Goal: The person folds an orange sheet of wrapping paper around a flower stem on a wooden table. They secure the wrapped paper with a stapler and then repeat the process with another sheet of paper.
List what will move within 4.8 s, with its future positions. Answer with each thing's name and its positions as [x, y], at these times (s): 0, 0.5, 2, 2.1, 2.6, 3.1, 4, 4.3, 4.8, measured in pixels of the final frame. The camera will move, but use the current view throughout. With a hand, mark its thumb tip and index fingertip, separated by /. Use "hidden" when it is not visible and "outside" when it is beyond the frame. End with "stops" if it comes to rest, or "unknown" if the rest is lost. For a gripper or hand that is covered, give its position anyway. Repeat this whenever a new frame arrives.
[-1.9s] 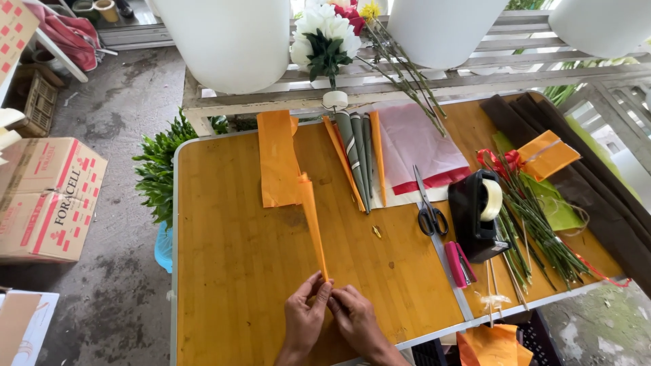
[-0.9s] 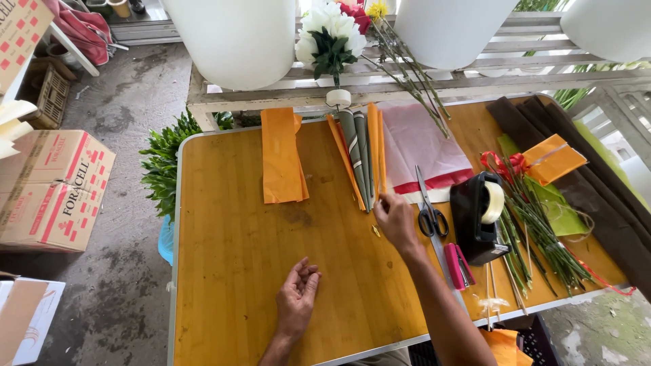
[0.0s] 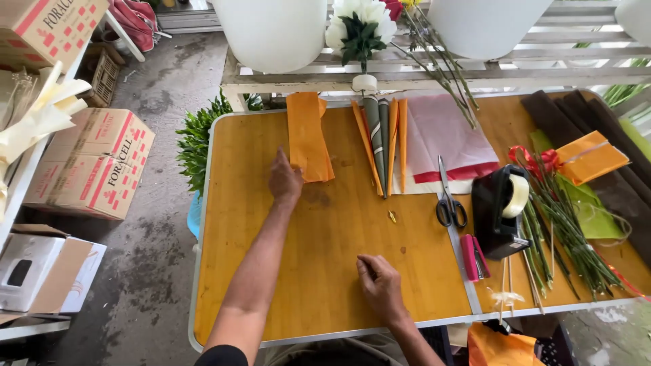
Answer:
creased orange wrapping paper sheet: [308, 138] [338, 227] [317, 256] [319, 254] [327, 241] [314, 247] [298, 242] [313, 206] [311, 234]
left hand: [297, 169]/[278, 146] [312, 255]/[315, 234] [305, 256]/[300, 258] [303, 256]/[299, 257] [310, 254]/[308, 254] [296, 243]/[296, 243] [281, 250]/[282, 255] [296, 247]/[285, 241] [334, 258]/[332, 279]
right hand: [358, 264]/[357, 259] [384, 253]/[379, 237] [348, 245]/[342, 254] [349, 245]/[343, 253] [367, 246]/[361, 258] [376, 243]/[360, 234] [356, 275]/[351, 277] [348, 269]/[347, 267] [339, 275]/[340, 275]

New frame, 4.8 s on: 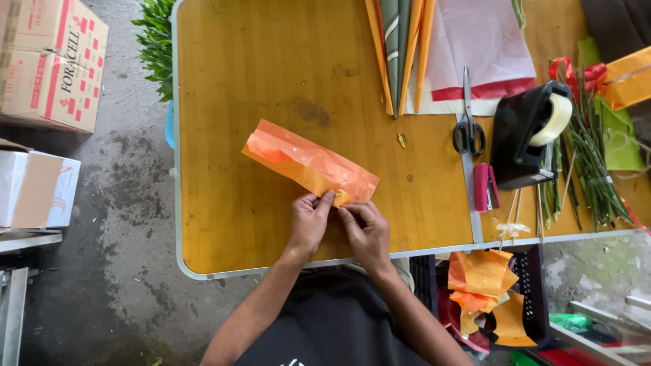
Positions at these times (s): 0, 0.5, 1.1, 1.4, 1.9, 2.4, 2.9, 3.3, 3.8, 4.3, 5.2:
creased orange wrapping paper sheet: [310, 163] [308, 166] [326, 175] [329, 177] [331, 177] [327, 175] [329, 175] [335, 180] [339, 178] [328, 183] [326, 205]
crumpled scrap of clear tape: hidden [347, 206] [438, 191] [543, 231] [496, 228] [499, 225] hidden hidden hidden hidden hidden
left hand: [335, 189]/[332, 211] [339, 186]/[342, 203] [329, 199]/[331, 195] [335, 199]/[336, 194] [337, 198]/[340, 193] [332, 198]/[335, 193] [338, 198]/[339, 192] [339, 207]/[342, 205] [343, 204]/[327, 184] [305, 187]/[309, 193] [303, 186]/[302, 207]
right hand: [341, 208]/[342, 207] [355, 198]/[350, 203] [461, 204]/[454, 205] [562, 235]/[555, 237] [486, 232]/[497, 230] [493, 227]/[505, 224] [496, 236]/[530, 217] [419, 217]/[418, 211] [371, 191]/[369, 191] [367, 174]/[359, 182] [351, 179]/[351, 186]

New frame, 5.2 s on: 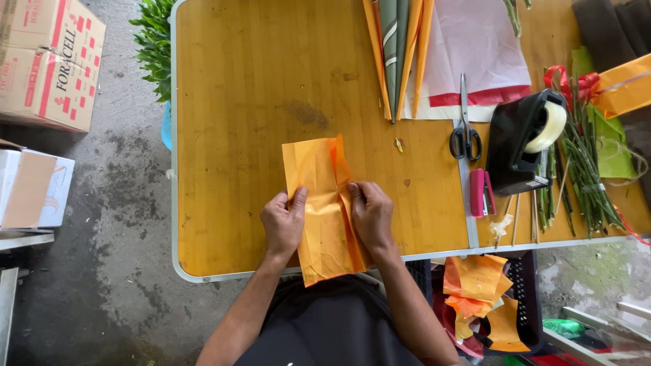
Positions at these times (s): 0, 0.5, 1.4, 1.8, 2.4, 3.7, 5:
creased orange wrapping paper sheet: [324, 208] [328, 219] [318, 205] [317, 205] [311, 183] [309, 168] [301, 174]
left hand: [302, 190]/[301, 210] [291, 194]/[290, 213] [351, 213]/[337, 167] [353, 217]/[337, 166] [349, 180]/[328, 139] [322, 200]/[316, 184] [304, 175]/[310, 171]
right hand: [350, 183]/[350, 190] [368, 181]/[363, 190] [353, 198]/[356, 189] [343, 183]/[361, 179] [365, 249]/[353, 239] [352, 205]/[363, 171] [377, 188]/[382, 172]

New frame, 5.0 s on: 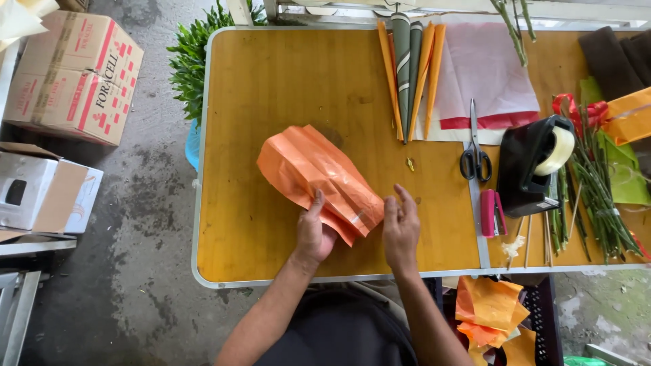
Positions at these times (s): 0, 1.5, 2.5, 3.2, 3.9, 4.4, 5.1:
creased orange wrapping paper sheet: [320, 183] [332, 185] [335, 190] stops
strip of clear tape: hidden hidden [566, 177] [554, 204] [454, 228] [410, 216] [381, 200]
left hand: [323, 185]/[328, 182] [364, 207]/[348, 171] [378, 223]/[373, 187] [378, 222]/[373, 188] [375, 240]/[383, 227] [378, 254]/[382, 232] [371, 207]/[381, 204]
right hand: [391, 200]/[396, 186] [405, 193]/[407, 183] [567, 187]/[557, 198] [548, 207]/[543, 207] [477, 226]/[468, 216] [419, 227]/[412, 214] [392, 210]/[385, 201]

